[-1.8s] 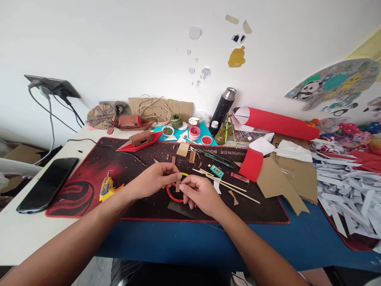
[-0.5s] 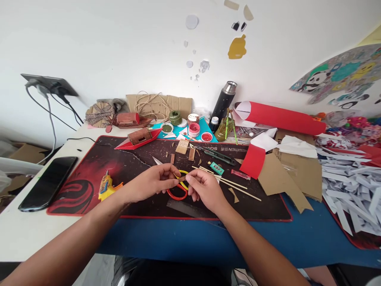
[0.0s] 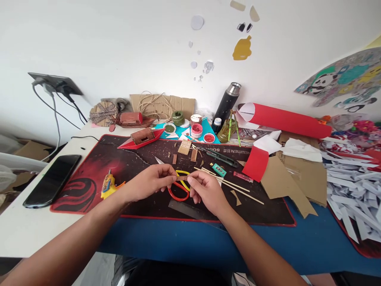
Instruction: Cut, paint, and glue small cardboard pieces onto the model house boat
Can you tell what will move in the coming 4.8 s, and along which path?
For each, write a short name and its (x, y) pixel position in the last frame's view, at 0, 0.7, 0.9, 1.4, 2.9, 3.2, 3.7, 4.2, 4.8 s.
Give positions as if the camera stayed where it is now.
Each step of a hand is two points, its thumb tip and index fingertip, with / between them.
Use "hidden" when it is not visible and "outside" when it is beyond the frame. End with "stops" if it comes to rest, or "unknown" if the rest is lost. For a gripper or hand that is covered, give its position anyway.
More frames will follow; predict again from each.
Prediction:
red model house boat with brown cabin: (142, 139) (142, 139) (142, 137) (150, 145) (177, 169) (177, 168) (178, 166) (176, 164) (176, 162)
small brown cardboard strip: (183, 178) (179, 182) (179, 183) (175, 178) (179, 174) (179, 169) (180, 165) (180, 163) (178, 161)
left hand: (184, 178)/(175, 183) (142, 145)/(132, 125) (143, 147)/(137, 126) (150, 154)/(146, 133) (170, 178)/(172, 155) (173, 177)/(173, 154) (174, 173)/(175, 154) (171, 169)/(171, 151) (172, 163)/(176, 161)
right hand: (186, 176)/(187, 182) (185, 179)/(186, 186) (184, 179)/(185, 187) (179, 175)/(182, 182) (185, 170)/(186, 178) (185, 167)/(186, 175) (184, 162)/(185, 169) (184, 160)/(186, 168) (181, 158)/(182, 166)

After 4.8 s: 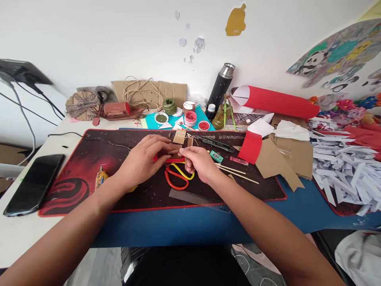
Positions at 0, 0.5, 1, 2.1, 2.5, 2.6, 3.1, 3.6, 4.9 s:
left hand: (169, 154)/(173, 152) (166, 149)/(169, 150) (166, 150)/(170, 150) (157, 147)/(161, 136) (137, 136)/(139, 132) (144, 139)/(147, 137) (184, 129)/(186, 131) (185, 135)/(188, 135) (157, 144)/(163, 146)
right hand: (177, 148)/(179, 156) (179, 147)/(182, 155) (179, 153)/(176, 151) stops

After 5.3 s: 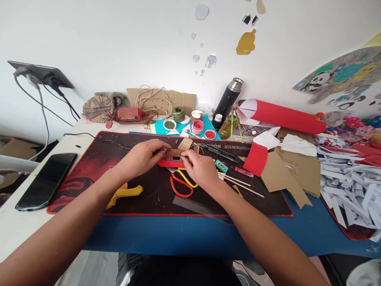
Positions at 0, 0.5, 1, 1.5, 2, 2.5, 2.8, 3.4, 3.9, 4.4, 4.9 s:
left hand: (165, 150)/(170, 150) (165, 158)/(168, 159) (169, 159)/(172, 157) (172, 159)/(171, 161) (173, 160)/(172, 161) (174, 160)/(171, 162) (173, 160)/(171, 162) (173, 160)/(171, 162) (174, 160)/(172, 163) (173, 161)/(171, 160) (174, 161)/(171, 159)

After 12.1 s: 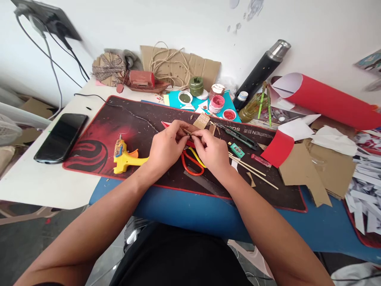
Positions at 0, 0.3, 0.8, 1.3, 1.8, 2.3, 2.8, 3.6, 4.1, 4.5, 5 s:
red model house boat with brown cabin: (190, 130) (190, 130) (190, 130) (190, 130) (190, 130) (189, 130) (187, 133) (189, 136) stops
small brown cardboard strip: (189, 132) (192, 130) (196, 128) (196, 129) (195, 127) (195, 128) (193, 128) (195, 144) (196, 147) (149, 122) (102, 117)
tiny pale wooden stick: hidden (186, 132) (172, 123) hidden hidden hidden hidden hidden (157, 115) stops
left hand: (185, 137)/(188, 130) (183, 135)/(185, 126) (172, 125)/(173, 118) (158, 111)/(157, 111) (172, 101)/(172, 97) (184, 134)/(196, 115) (183, 135)/(188, 119) (187, 135)/(185, 129) (198, 154)/(186, 160) (149, 126)/(147, 124) (96, 119)/(101, 117)
right hand: (194, 137)/(192, 136) (197, 134)/(196, 135) (200, 130)/(200, 131) (200, 131)/(199, 133) (200, 131)/(199, 133) (201, 130)/(199, 132) (199, 130)/(197, 133) (203, 147)/(197, 147) (199, 156)/(194, 153) (181, 162)/(180, 158) (133, 171)/(138, 155)

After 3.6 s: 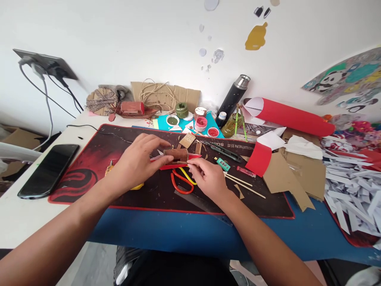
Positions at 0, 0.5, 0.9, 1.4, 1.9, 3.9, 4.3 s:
small brown cardboard strip: (183, 163) (182, 167) (138, 149) (95, 150) (146, 160) hidden (95, 125)
yellow hot glue gun: (113, 173) (113, 173) (113, 173) (110, 186) (132, 182) (130, 187) (153, 161)
left hand: (173, 156)/(172, 151) (183, 173)/(174, 180) (138, 153)/(136, 150) (90, 152)/(94, 149) (153, 166)/(157, 170) (178, 127)/(174, 118) (81, 124)/(70, 112)
right hand: (190, 165)/(185, 165) (186, 175)/(181, 173) (170, 183)/(169, 179) (123, 196)/(129, 180) (126, 185)/(136, 185) (138, 196)/(132, 196) (157, 168)/(154, 171)

